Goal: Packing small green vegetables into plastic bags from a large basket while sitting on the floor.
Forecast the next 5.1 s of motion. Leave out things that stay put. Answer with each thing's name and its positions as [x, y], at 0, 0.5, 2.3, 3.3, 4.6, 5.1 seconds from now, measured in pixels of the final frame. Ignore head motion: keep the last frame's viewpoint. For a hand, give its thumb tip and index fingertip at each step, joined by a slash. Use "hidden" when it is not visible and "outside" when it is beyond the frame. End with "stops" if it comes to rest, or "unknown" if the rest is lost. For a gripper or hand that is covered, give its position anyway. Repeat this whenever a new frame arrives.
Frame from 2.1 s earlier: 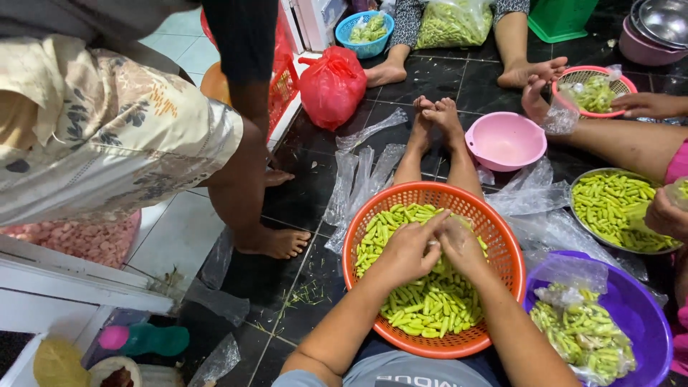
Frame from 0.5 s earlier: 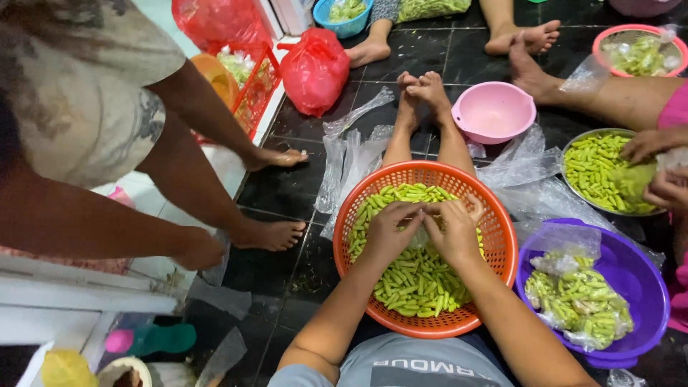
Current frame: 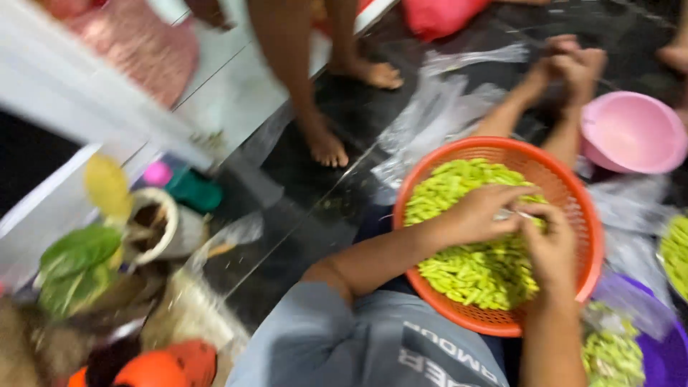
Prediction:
small clear plastic bag of green chilies: [512, 220] [529, 224] [603, 311] [672, 316] stops
long narrow clear plastic bag: [256, 181] [256, 181] [256, 181] [464, 159] [576, 190] [559, 184]
left hand: [519, 222]/[536, 190] [466, 194]/[471, 172] [306, 191]/[300, 184] [456, 143]/[446, 159] [529, 194]/[510, 186] [517, 183]/[511, 176]
right hand: [524, 223]/[527, 213] [551, 206]/[566, 199] [643, 308]/[651, 296] [563, 230]/[582, 211] [579, 173]/[554, 176] [548, 178]/[537, 188]

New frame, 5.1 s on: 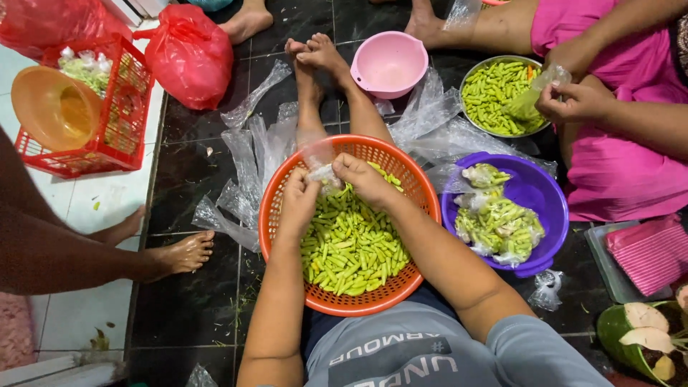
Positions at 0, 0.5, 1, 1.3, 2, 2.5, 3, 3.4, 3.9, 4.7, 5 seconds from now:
long narrow clear plastic bag: [324, 172] [317, 183] [325, 183] [315, 187] [290, 176] [318, 185] [320, 188] [327, 197] [325, 198] [331, 192] [329, 193]
handful of green chilies: hidden hidden hidden hidden hidden [340, 230] [349, 197] [333, 195] hidden hidden hidden
left hand: [320, 180]/[311, 180] [320, 189]/[308, 175] [322, 187]/[321, 176] [327, 185]/[323, 172] [319, 179]/[274, 151] [340, 198]/[304, 152] [341, 204]/[318, 156] [352, 213]/[332, 162] [354, 211]/[328, 161] [353, 201]/[336, 165] [351, 201]/[335, 167]
right hand: [332, 163]/[334, 174] [323, 177]/[328, 177] [333, 184]/[330, 152] [336, 185]/[331, 179] [331, 232]/[331, 191] [333, 238]/[327, 213] [359, 210]/[345, 191] [342, 200]/[328, 186] [341, 198]/[327, 196] [361, 266]/[340, 242] [370, 257]/[353, 242]

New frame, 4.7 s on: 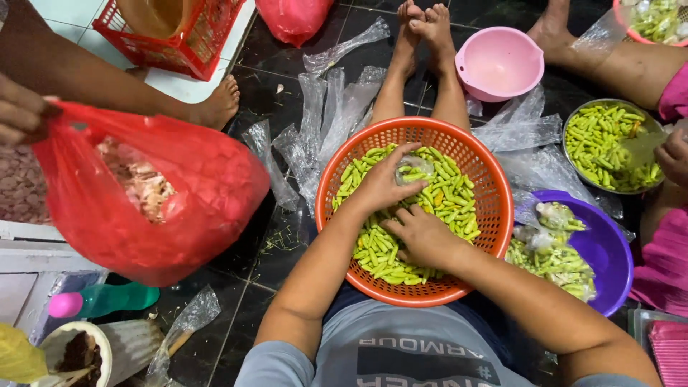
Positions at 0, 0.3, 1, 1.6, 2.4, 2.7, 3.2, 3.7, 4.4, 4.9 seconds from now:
handful of green chilies: hidden [404, 232] [442, 190] [414, 177] hidden hidden hidden hidden hidden hidden
left hand: [425, 188]/[420, 146] [424, 187]/[418, 148] [421, 193]/[421, 144] [424, 195]/[416, 142] [420, 192]/[412, 147] [420, 189]/[410, 147] [412, 174]/[402, 160] [398, 150]/[398, 143] stops
right hand: [401, 253]/[388, 223] [410, 248]/[398, 227] [457, 204]/[449, 186] [417, 190]/[411, 173] [410, 181]/[404, 145] [415, 178]/[419, 167] [421, 175]/[430, 167] [424, 198]/[435, 178] [433, 199]/[433, 187] [406, 172]/[407, 161]

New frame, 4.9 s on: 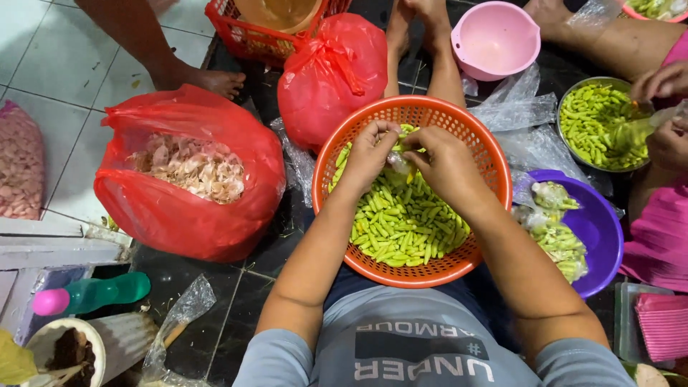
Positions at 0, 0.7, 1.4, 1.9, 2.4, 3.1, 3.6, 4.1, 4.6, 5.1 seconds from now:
long narrow clear plastic bag: [400, 160] [408, 157] [427, 159] [421, 177] [427, 178] [419, 171] [441, 163] [388, 113] [428, 187] [423, 170]
left hand: [397, 132]/[398, 127] [406, 149]/[403, 136] [415, 187]/[425, 166] [411, 181]/[424, 178] [417, 185]/[427, 186] [418, 178]/[419, 157] [414, 143]/[433, 171] [373, 116]/[398, 135] [408, 192]/[428, 139] [413, 174]/[419, 130]
right hand: [405, 154]/[406, 143] [420, 151]/[428, 137] [461, 110]/[472, 92] [478, 153]/[453, 138] [584, 96]/[578, 73] [593, 109]/[606, 71] [413, 141]/[421, 144] [441, 142]/[419, 142] [409, 166]/[411, 165] [419, 164]/[419, 153]

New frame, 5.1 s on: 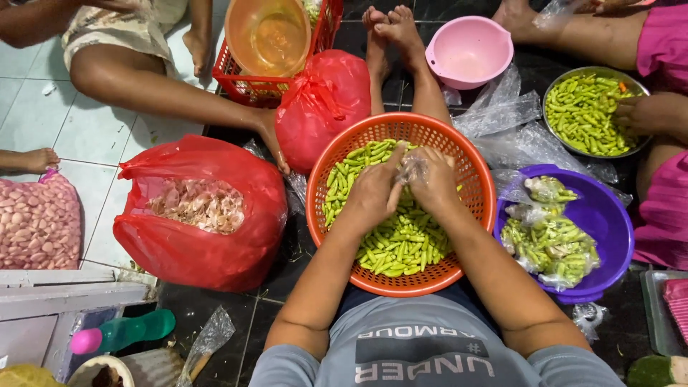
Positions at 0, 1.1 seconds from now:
long narrow clear plastic bag: [410, 176] [397, 185]
left hand: [398, 182]/[395, 140] [392, 177]/[385, 129]

